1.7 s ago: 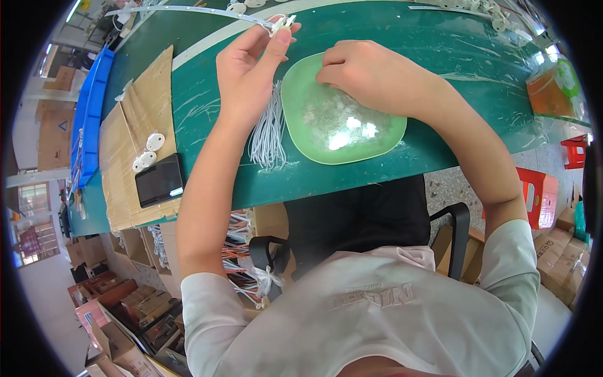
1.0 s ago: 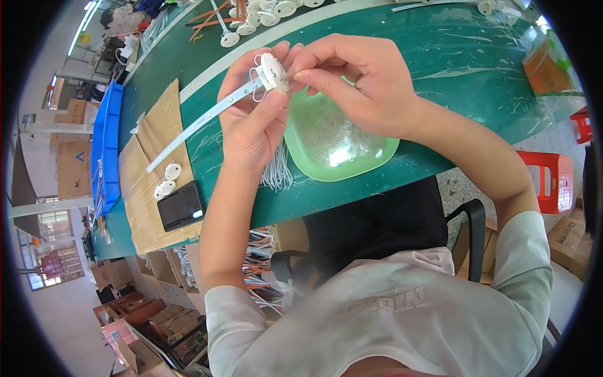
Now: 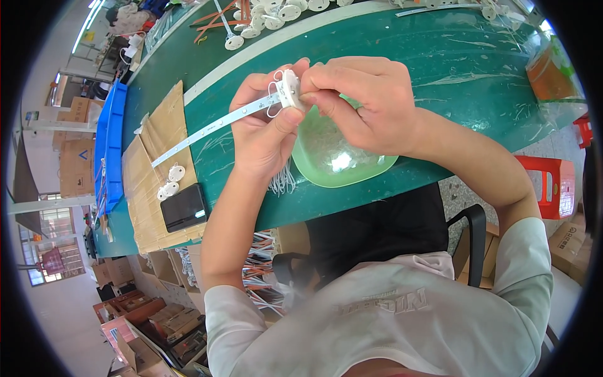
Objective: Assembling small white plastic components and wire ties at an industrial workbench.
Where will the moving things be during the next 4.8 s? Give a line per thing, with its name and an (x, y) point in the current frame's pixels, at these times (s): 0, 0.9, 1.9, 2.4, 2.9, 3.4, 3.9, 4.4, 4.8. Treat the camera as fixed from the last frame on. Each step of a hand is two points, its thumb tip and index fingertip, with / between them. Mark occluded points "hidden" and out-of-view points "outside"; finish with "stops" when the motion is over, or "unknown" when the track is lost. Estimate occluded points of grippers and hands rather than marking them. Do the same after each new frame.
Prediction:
LED strip with round white base: (234, 116) (120, 154) (150, 169) stops
LED strip with round white base: hidden hidden hidden hidden (255, 0) (236, 44) (248, 43) (244, 47) (304, 40)
left hand: (298, 111)/(279, 74) (149, 168)/(146, 180) (224, 63)/(232, 68) (247, 71)/(250, 75) (299, 72)/(298, 37) (314, 107)/(300, 69) (313, 115)/(300, 72) (298, 92)/(292, 63) (320, 126)/(327, 97)
right hand: (315, 90)/(307, 90) (320, 63)/(321, 49) (297, 19)/(293, 15) outside (283, 41)/(275, 40) (323, 94)/(308, 90) (325, 94)/(315, 92) (317, 81)/(300, 73) (316, 72)/(307, 60)

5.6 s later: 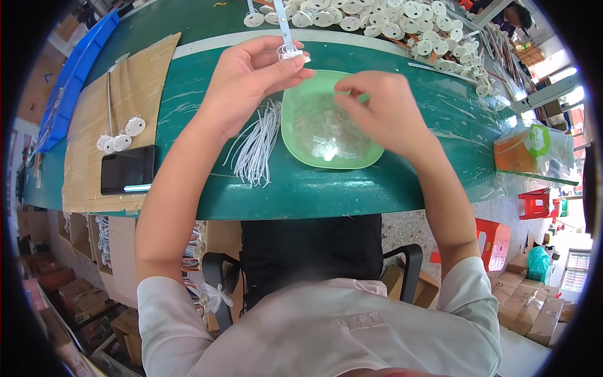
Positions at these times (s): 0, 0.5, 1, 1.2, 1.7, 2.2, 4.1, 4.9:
LED strip with round white base: (283, 21) (299, 39) (260, 31) (263, 34) (276, 54) (286, 44) hidden (88, 123)
small clear plastic piece: hidden (323, 118) (320, 84) (326, 86) (325, 83) hidden hidden hidden
left hand: (300, 59)/(302, 49) (278, 47)/(302, 39) (299, 72)/(304, 38) (302, 77)/(305, 44) (312, 94)/(308, 52) (305, 103)/(307, 59) (85, 120)/(84, 126) unknown
right hand: (342, 91)/(342, 80) (336, 117)/(334, 110) (332, 93)/(323, 89) (336, 86)/(329, 75) (334, 93)/(334, 83) (333, 104)/(335, 90) (328, 87)/(349, 99) (356, 61)/(373, 76)

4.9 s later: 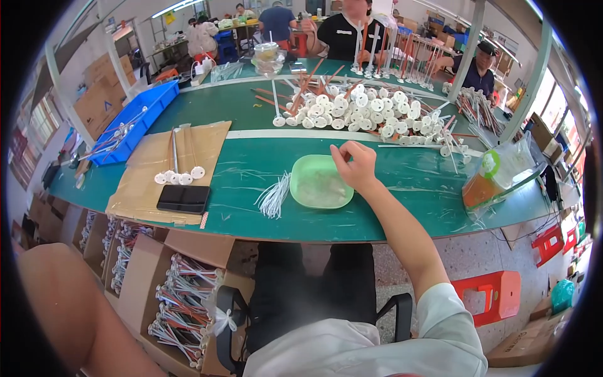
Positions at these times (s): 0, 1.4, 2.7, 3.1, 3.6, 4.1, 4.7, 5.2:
right hand: (333, 148)/(343, 156) (269, 171)/(275, 166) (186, 219)/(188, 188) (186, 216)/(188, 185) (190, 213)/(193, 184) (207, 192)/(208, 172) (347, 144)/(354, 148) (352, 149)/(357, 154)

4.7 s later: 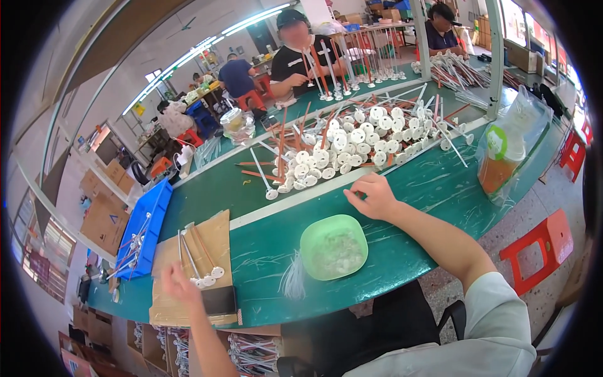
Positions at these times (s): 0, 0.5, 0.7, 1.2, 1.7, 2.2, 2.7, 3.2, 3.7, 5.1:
LED strip with round white base: (262, 173) (262, 173) (262, 173) (262, 173) (250, 184) (298, 160) (296, 177) (293, 188) (255, 201) (277, 200)
left hand: (174, 264)/(178, 263) (262, 212)/(267, 221) (273, 213)/(274, 222) (271, 205)/(276, 216) (269, 206)/(275, 218) (282, 211)/(286, 218) (327, 231)/(329, 215) (324, 233)/(329, 220) (304, 217)/(302, 208) (319, 225)/(319, 212)
right hand: (348, 193)/(356, 195) (354, 197)/(362, 199) (355, 201)/(362, 202) (292, 191)/(286, 188) (292, 213)/(287, 211) (346, 206)/(338, 201) (338, 227)/(331, 221) (337, 230)/(327, 222) (333, 273)/(324, 258) (333, 236)/(327, 232)

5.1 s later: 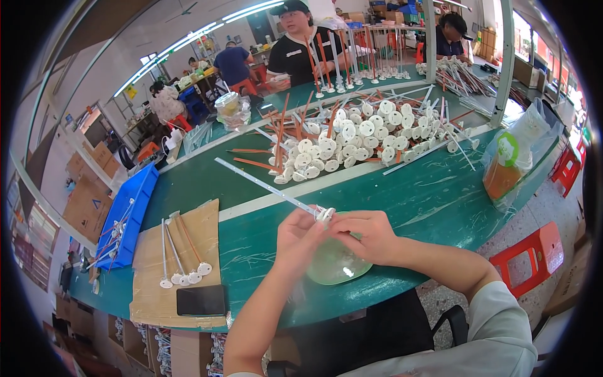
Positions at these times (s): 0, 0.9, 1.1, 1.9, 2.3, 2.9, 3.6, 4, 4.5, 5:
LED strip with round white base: (275, 191) (274, 193) (276, 195) (280, 196) (273, 223) (275, 225) stops
left hand: (321, 221)/(321, 207) (317, 223)/(320, 208) (319, 223)/(321, 209) (317, 224)/(318, 210) (325, 230)/(314, 207) (323, 235)/(315, 214) (322, 238)/(319, 218) (329, 241)/(323, 220) (334, 245)/(327, 222) (338, 248)/(331, 225)
right hand: (336, 235)/(331, 230) (343, 224)/(339, 221) (342, 226)/(338, 222) (344, 222)/(341, 218) (344, 215)/(343, 213) (350, 222)/(345, 210) (341, 231)/(339, 223) (342, 224)/(336, 219) stops

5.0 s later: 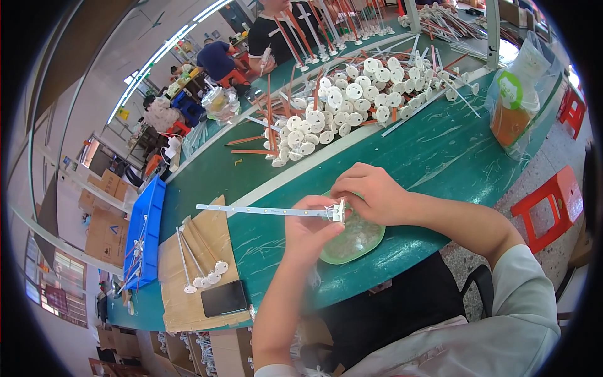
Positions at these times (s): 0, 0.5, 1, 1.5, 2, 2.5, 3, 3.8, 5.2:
LED strip with round white base: (273, 211) (272, 210) (269, 211) (265, 212) (267, 216) (263, 226) (262, 226) (262, 222) (262, 221)
left hand: (343, 224)/(332, 201) (343, 229)/(333, 203) (342, 225)/(331, 200) (339, 219)/(325, 197) (340, 219)/(327, 196) (340, 217)/(323, 197) (344, 220)/(328, 198) (344, 222)/(330, 200) (322, 211)/(308, 184)
right hand: (345, 198)/(339, 195) (344, 193)/(338, 189) (342, 193)/(337, 189) (340, 188)/(336, 187) (339, 186)/(334, 185) (339, 191)/(333, 187) (343, 190)/(343, 188) stops

